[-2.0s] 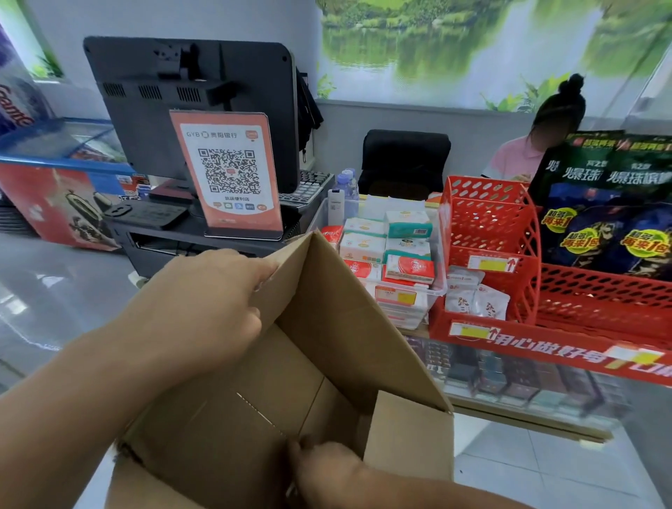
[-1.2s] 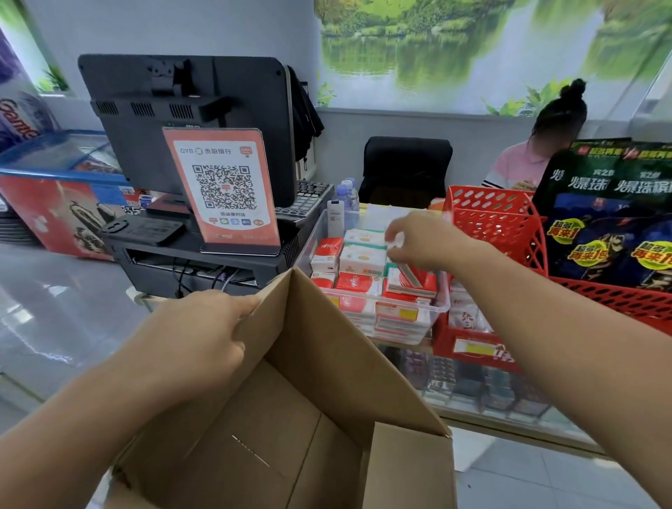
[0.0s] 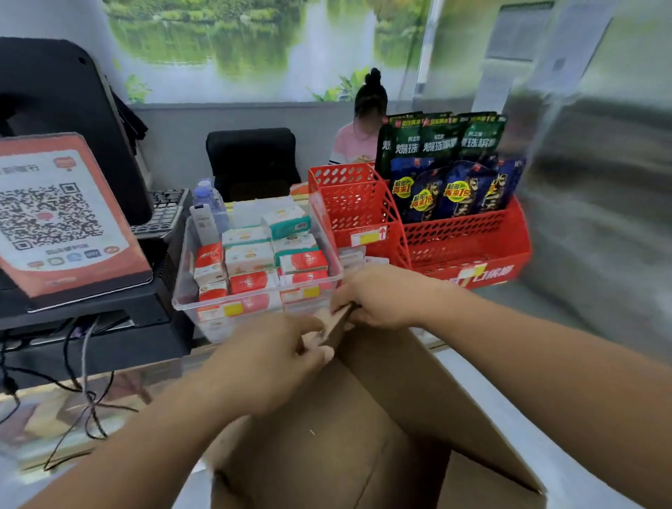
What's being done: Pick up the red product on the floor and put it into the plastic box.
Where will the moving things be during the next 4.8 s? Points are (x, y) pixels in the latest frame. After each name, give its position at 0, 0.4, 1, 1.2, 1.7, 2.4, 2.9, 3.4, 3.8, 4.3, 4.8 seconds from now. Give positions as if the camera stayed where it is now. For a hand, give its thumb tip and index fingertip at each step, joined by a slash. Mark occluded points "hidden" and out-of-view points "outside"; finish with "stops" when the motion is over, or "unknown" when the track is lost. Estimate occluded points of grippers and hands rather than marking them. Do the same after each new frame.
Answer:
open cardboard box: (368, 430) (415, 443) (524, 453) outside stops
red and white tissue pack: hidden hidden (369, 496) (369, 496) (369, 496) (369, 496) (369, 496) (369, 496) (369, 496) (369, 498) (380, 446)
red and white tissue pack: hidden hidden hidden (395, 466) (395, 466) (395, 466) (395, 466) (395, 466) (395, 466) (378, 472) (401, 439)
left hand: (334, 343)/(334, 318) (411, 319)/(415, 308) (454, 293)/(453, 291) (451, 288)/(447, 287) (457, 313)/(455, 315) (461, 358)/(457, 358) (444, 406)/(445, 404) (413, 431)/(412, 427) (373, 457)/(371, 454) outside/(365, 486) (382, 459)/(373, 446)
right hand: (350, 320)/(336, 315) (428, 338)/(422, 325) (520, 337)/(510, 329) (469, 300)/(468, 309) (451, 309)/(454, 321) (464, 350)/(458, 354) (446, 396)/(442, 394) (416, 430)/(414, 426) (391, 467)/(389, 454) (382, 482)/(380, 473) (390, 437)/(400, 436)

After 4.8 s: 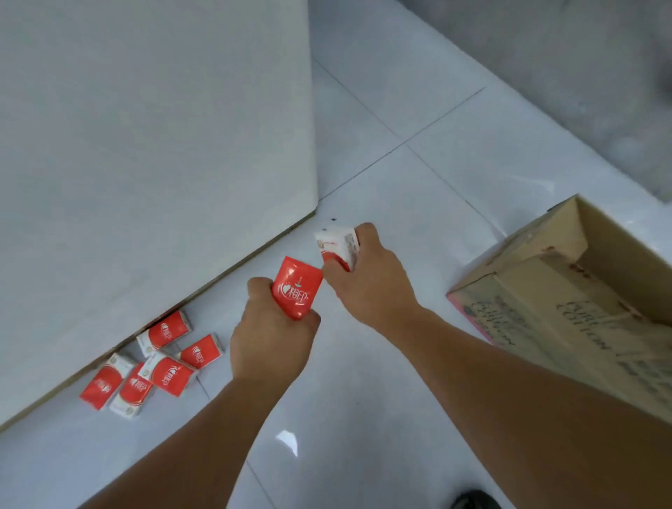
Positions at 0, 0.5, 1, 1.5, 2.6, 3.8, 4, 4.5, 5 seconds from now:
red and white tissue pack: outside outside outside outside outside outside outside (170, 503) (169, 499)

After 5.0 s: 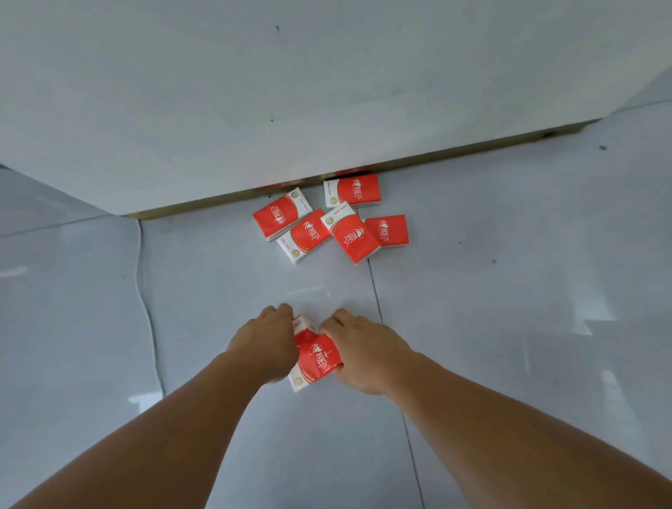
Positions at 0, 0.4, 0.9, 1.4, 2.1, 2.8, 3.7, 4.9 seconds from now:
red and white tissue pack: (302, 330) (327, 245) hidden hidden hidden hidden hidden hidden
red and white tissue pack: (316, 362) (388, 271) hidden hidden hidden hidden hidden hidden
left hand: (299, 339)/(291, 323) (346, 255)/(302, 231) unknown
right hand: (334, 365)/(321, 324) (380, 315)/(362, 195) unknown

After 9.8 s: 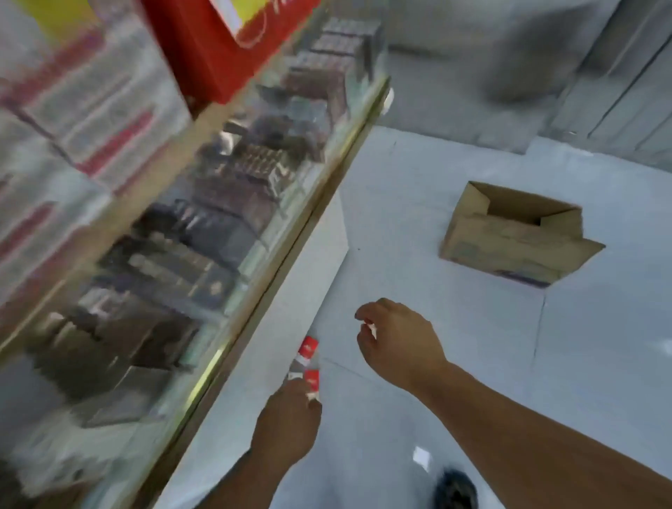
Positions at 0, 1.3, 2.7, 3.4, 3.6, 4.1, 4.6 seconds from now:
red and white tissue pack: hidden (314, 395) hidden outside outside outside outside
red and white tissue pack: hidden (328, 396) hidden outside outside outside outside
right hand: (364, 323)/(353, 308) (321, 395)/(323, 375) unknown

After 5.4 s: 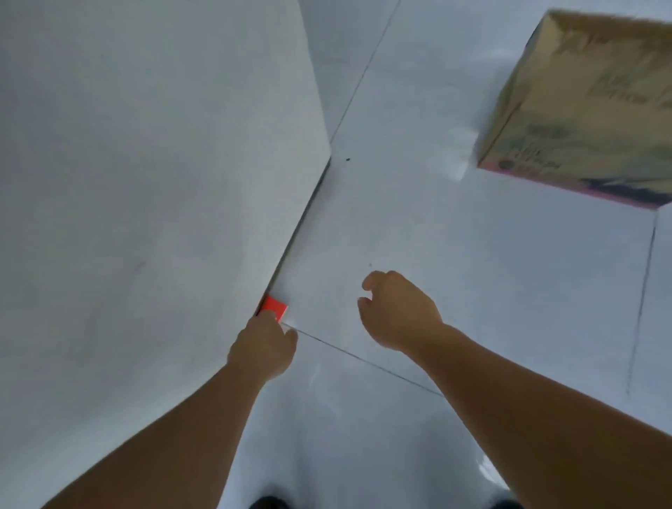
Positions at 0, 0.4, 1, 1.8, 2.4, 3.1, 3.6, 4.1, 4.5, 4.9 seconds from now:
red and white tissue pack: (272, 311) (275, 312) (319, 320) hidden hidden hidden hidden hidden hidden hidden
left hand: (292, 326)/(274, 321) (293, 333)/(265, 318) (330, 340)/(312, 318) unknown

